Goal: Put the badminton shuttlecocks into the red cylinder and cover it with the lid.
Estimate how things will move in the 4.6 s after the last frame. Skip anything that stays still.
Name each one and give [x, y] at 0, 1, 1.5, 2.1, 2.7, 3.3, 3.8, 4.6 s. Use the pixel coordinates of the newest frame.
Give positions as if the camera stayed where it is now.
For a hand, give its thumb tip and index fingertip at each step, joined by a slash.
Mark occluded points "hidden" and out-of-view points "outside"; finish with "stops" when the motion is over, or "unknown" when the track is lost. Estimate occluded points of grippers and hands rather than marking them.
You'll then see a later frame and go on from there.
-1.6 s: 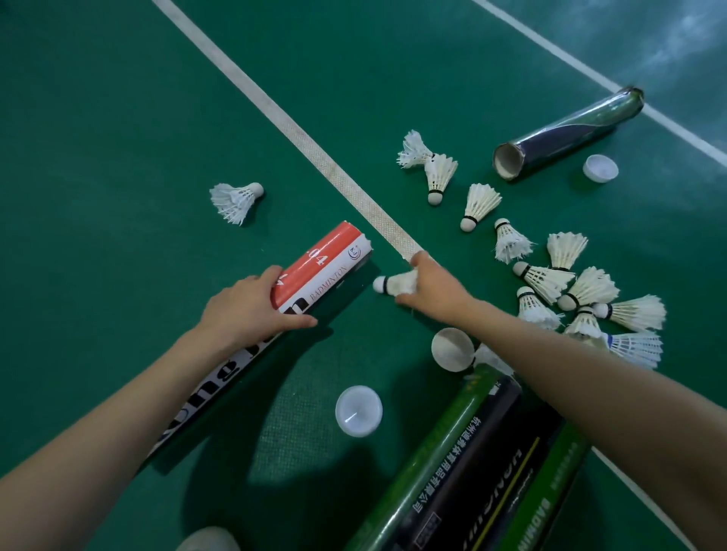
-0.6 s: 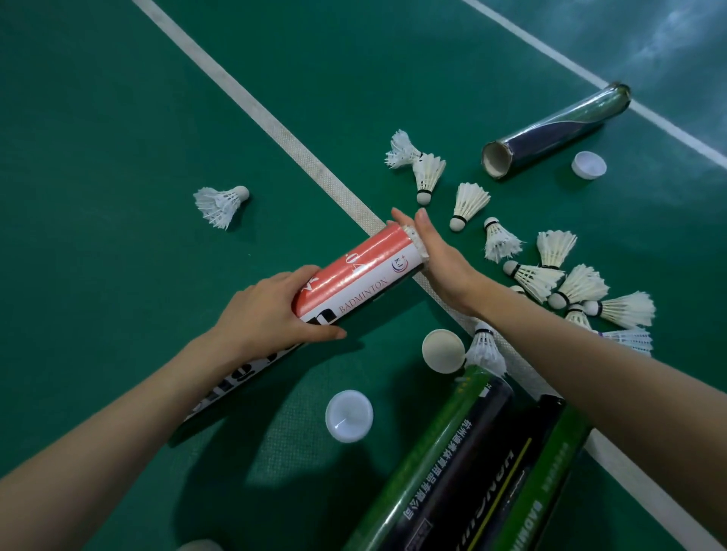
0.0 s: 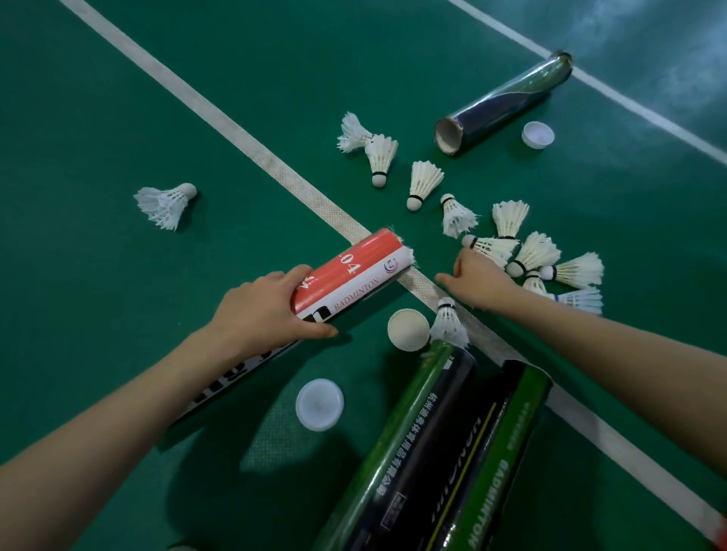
red and white shuttlecock tube: [278, 326] [260, 324] [241, 331] [258, 325] [267, 325] [250, 323] [252, 313] [240, 327]
white feather shuttlecock: [448, 324] [405, 243] [395, 239] hidden hidden hidden hidden hidden
white feather shuttlecock: [456, 215] [456, 215] [456, 215] [456, 215] [438, 208] [374, 221] [378, 222] hidden
left hand: [339, 327]/[317, 266] [316, 338]/[299, 269] [316, 338]/[305, 267] [334, 326]/[312, 265] [335, 322]/[311, 265] [315, 319]/[291, 261] stops
right hand: [433, 272]/[453, 270] [396, 228]/[380, 236] [387, 184]/[353, 202] [382, 196]/[365, 216] [441, 193]/[445, 195] [371, 205]/[369, 206] [381, 179]/[356, 185] [357, 202]/[335, 238]

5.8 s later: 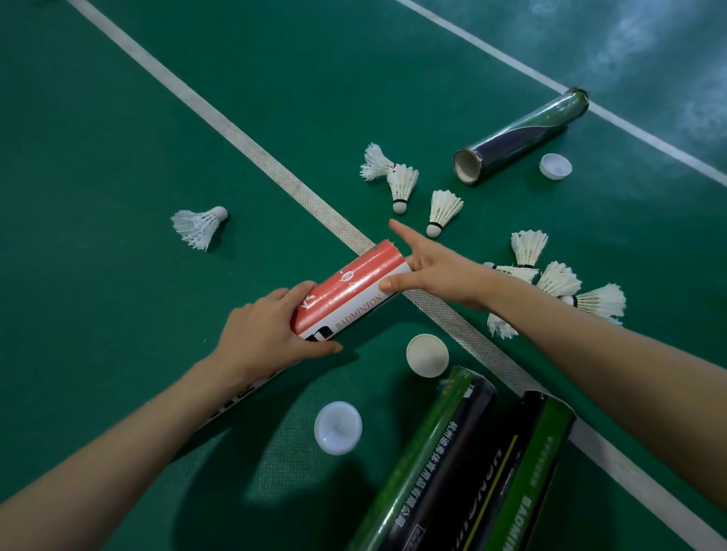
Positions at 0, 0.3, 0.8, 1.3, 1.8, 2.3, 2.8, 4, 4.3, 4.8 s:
red and white shuttlecock tube: [275, 343] [276, 344] [277, 350] [278, 362] [259, 372] [285, 356] [282, 350] [258, 347] [297, 337] [341, 279]
beige round lid: [427, 356] [427, 356] [427, 356] [427, 356] [433, 333] [407, 269] [409, 264] hidden hidden hidden
left hand: [343, 345]/[322, 281] [344, 346]/[324, 284] [346, 346]/[325, 287] [348, 357]/[329, 300] [331, 370]/[309, 310] [348, 363]/[328, 296] [350, 358]/[329, 292] [352, 343]/[338, 274] [376, 280]/[342, 267] [347, 304]/[334, 280]
right hand: [383, 287]/[392, 222] [383, 289]/[382, 232] [384, 294]/[394, 249] [402, 303]/[414, 258] [430, 322]/[422, 310] [388, 259]/[385, 257] [401, 229]/[369, 237] [399, 235]/[377, 266] [375, 219]/[383, 231] [344, 203]/[336, 220]

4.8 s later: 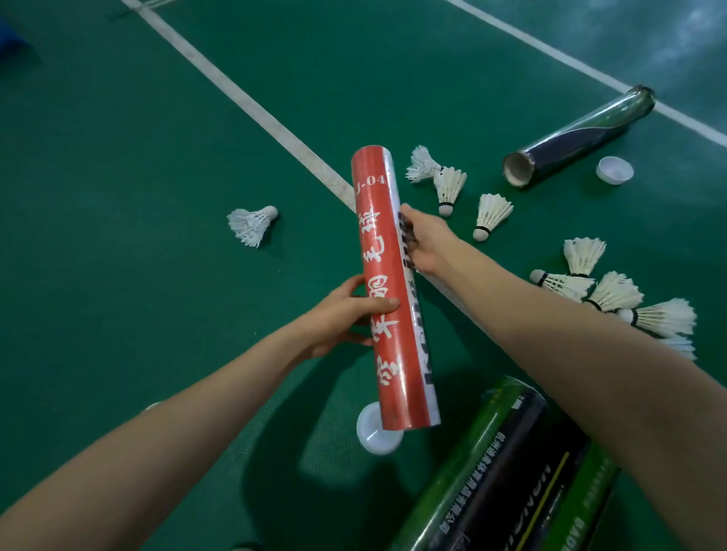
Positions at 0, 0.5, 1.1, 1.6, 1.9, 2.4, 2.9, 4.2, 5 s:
red and white shuttlecock tube: [390, 282] [367, 222] [369, 193] [368, 192] [362, 187] [359, 189] [347, 208] [339, 245] [347, 201]
white domed plastic lid: hidden hidden hidden hidden hidden hidden hidden [222, 382] [149, 274]
ragged white feather shuttlecock: hidden [374, 301] [381, 242] [380, 237] [379, 234] [380, 242] [427, 302] [420, 356] [420, 356]
left hand: [397, 307]/[382, 283] [376, 245]/[382, 263] [373, 180]/[394, 216] [377, 182]/[396, 223] [364, 171]/[380, 218] [361, 181]/[382, 225] [348, 215]/[360, 241] [271, 368]/[257, 338] [321, 233]/[297, 210]
right hand: [395, 206]/[387, 223] [375, 212]/[366, 221] [404, 257]/[377, 232] [405, 229]/[377, 233] [403, 247]/[392, 223] [414, 263]/[403, 237] [435, 285]/[436, 270] [307, 300]/[347, 285] [337, 186]/[348, 197]

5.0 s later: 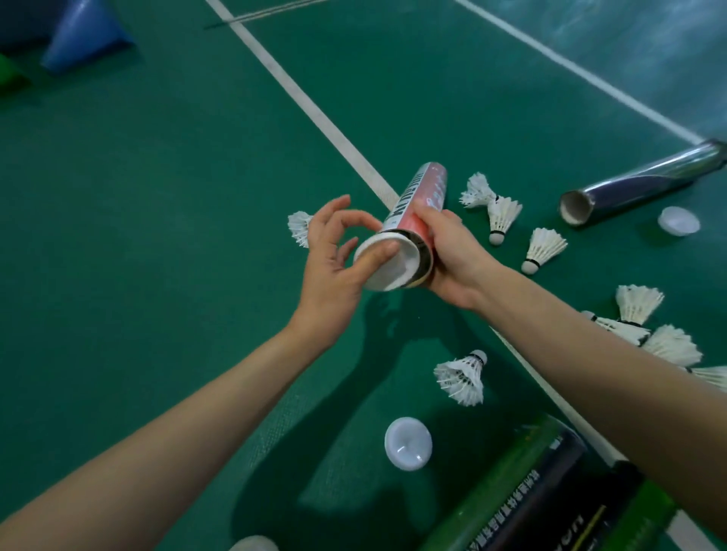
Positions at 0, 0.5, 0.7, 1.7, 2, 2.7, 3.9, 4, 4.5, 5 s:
red and white shuttlecock tube: [415, 218] [416, 209] [416, 207] [415, 209] [420, 206] [408, 216] [380, 284] [384, 300] [412, 339] [409, 410]
white domed plastic lid: [386, 261] [396, 244] [398, 238] [400, 248] [416, 246] [407, 268] hidden hidden hidden hidden
translucent white plastic lid: [408, 443] [408, 443] [408, 443] [408, 443] [408, 443] [408, 443] [426, 325] [440, 295] stops
left hand: [401, 245]/[385, 221] [395, 222]/[400, 193] [375, 213]/[381, 194] [379, 218]/[380, 212] [394, 216]/[399, 206] [387, 248]/[393, 229] [377, 362]/[352, 308] [381, 383]/[357, 324] [416, 407]/[389, 346] [459, 436]/[438, 370]
right hand: [409, 202]/[413, 214] [415, 192]/[410, 197] [415, 189]/[405, 199] [412, 220]/[405, 191] [432, 222]/[422, 198] [420, 249]/[416, 216] [431, 343]/[416, 306] [458, 307]/[450, 276] [451, 255]/[517, 248] [488, 284]/[509, 297]

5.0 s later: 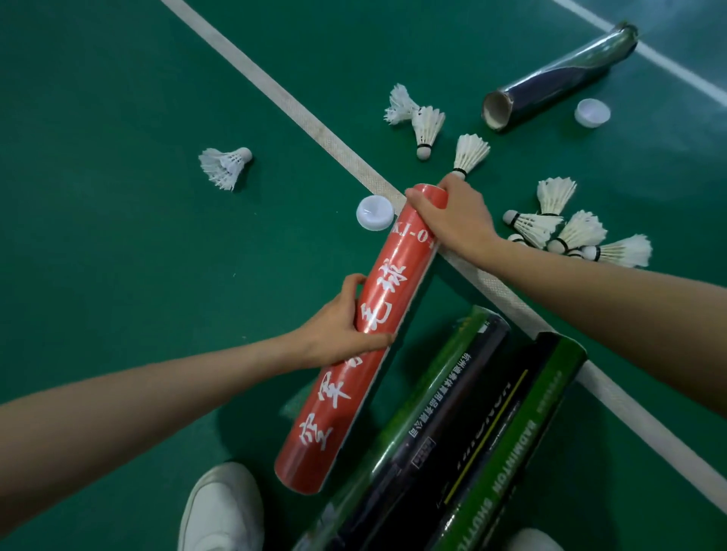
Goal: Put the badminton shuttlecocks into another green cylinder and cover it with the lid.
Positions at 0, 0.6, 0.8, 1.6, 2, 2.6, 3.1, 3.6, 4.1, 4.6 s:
red and white shuttlecock tube: [367, 335] [391, 362] stops
worn green and navy shuttlecock tube: [561, 77] [561, 77] [561, 77] [564, 74] [517, 107] [522, 108] [434, 90] [325, 112] [341, 110] [377, 90]
translucent white plastic lid: [375, 212] [375, 212] [375, 212] [375, 212] [375, 212] [375, 212] [375, 212] [372, 213] [443, 121] [452, 86]
left hand: [395, 336]/[373, 284] [428, 271]/[419, 265] [431, 197]/[426, 193] [423, 184]/[389, 154] [464, 115]/[470, 144] [474, 154]/[457, 149] [448, 132]/[439, 147] [348, 97]/[358, 134] [373, 85]/[390, 116] [414, 29]/[467, 73]
right hand: [408, 190]/[431, 202] [468, 216]/[486, 232] [505, 159]/[514, 150] [512, 143]/[525, 104] [473, 167]/[485, 135] [517, 105]/[536, 125] [451, 111]/[436, 125] [372, 217]/[375, 184] [428, 129]/[452, 143] [440, 104]/[443, 120]

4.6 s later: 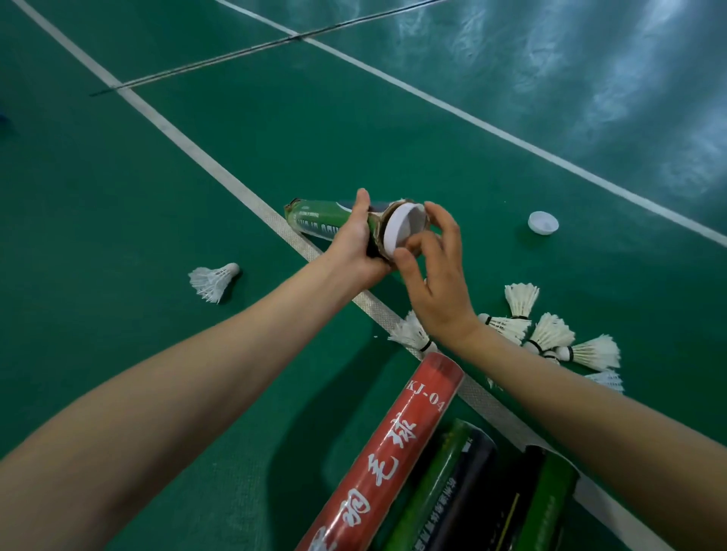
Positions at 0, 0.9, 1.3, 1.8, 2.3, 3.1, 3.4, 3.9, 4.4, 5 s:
worn green and navy shuttlecock tube: [346, 223] [348, 225] [352, 231] [364, 229] [356, 231] [362, 263] [358, 268] [319, 295] [299, 302] [192, 315]
translucent white plastic lid: [404, 231] [395, 231] [390, 246] [404, 248] [398, 265] hidden hidden hidden hidden hidden
ragged white feather shuttlecock: [412, 334] [412, 334] [412, 334] [412, 334] [412, 334] [410, 229] [408, 243] [462, 211] [414, 201] hidden
left hand: [371, 187]/[418, 218] [378, 190]/[412, 214] [386, 204]/[418, 219] [400, 209]/[419, 226] [401, 224]/[413, 242] [337, 364]/[318, 309] [349, 373]/[330, 293] [332, 321]/[317, 269] [306, 332]/[293, 276] [221, 343]/[197, 294]
right hand: [394, 246]/[401, 254] [409, 205]/[393, 189] [389, 207]/[384, 189] [409, 214]/[403, 217] [401, 225]/[395, 222] [416, 215]/[404, 219] [409, 218]/[404, 221] [483, 193]/[479, 206] [428, 195]/[425, 204] [308, 210]/[298, 220]

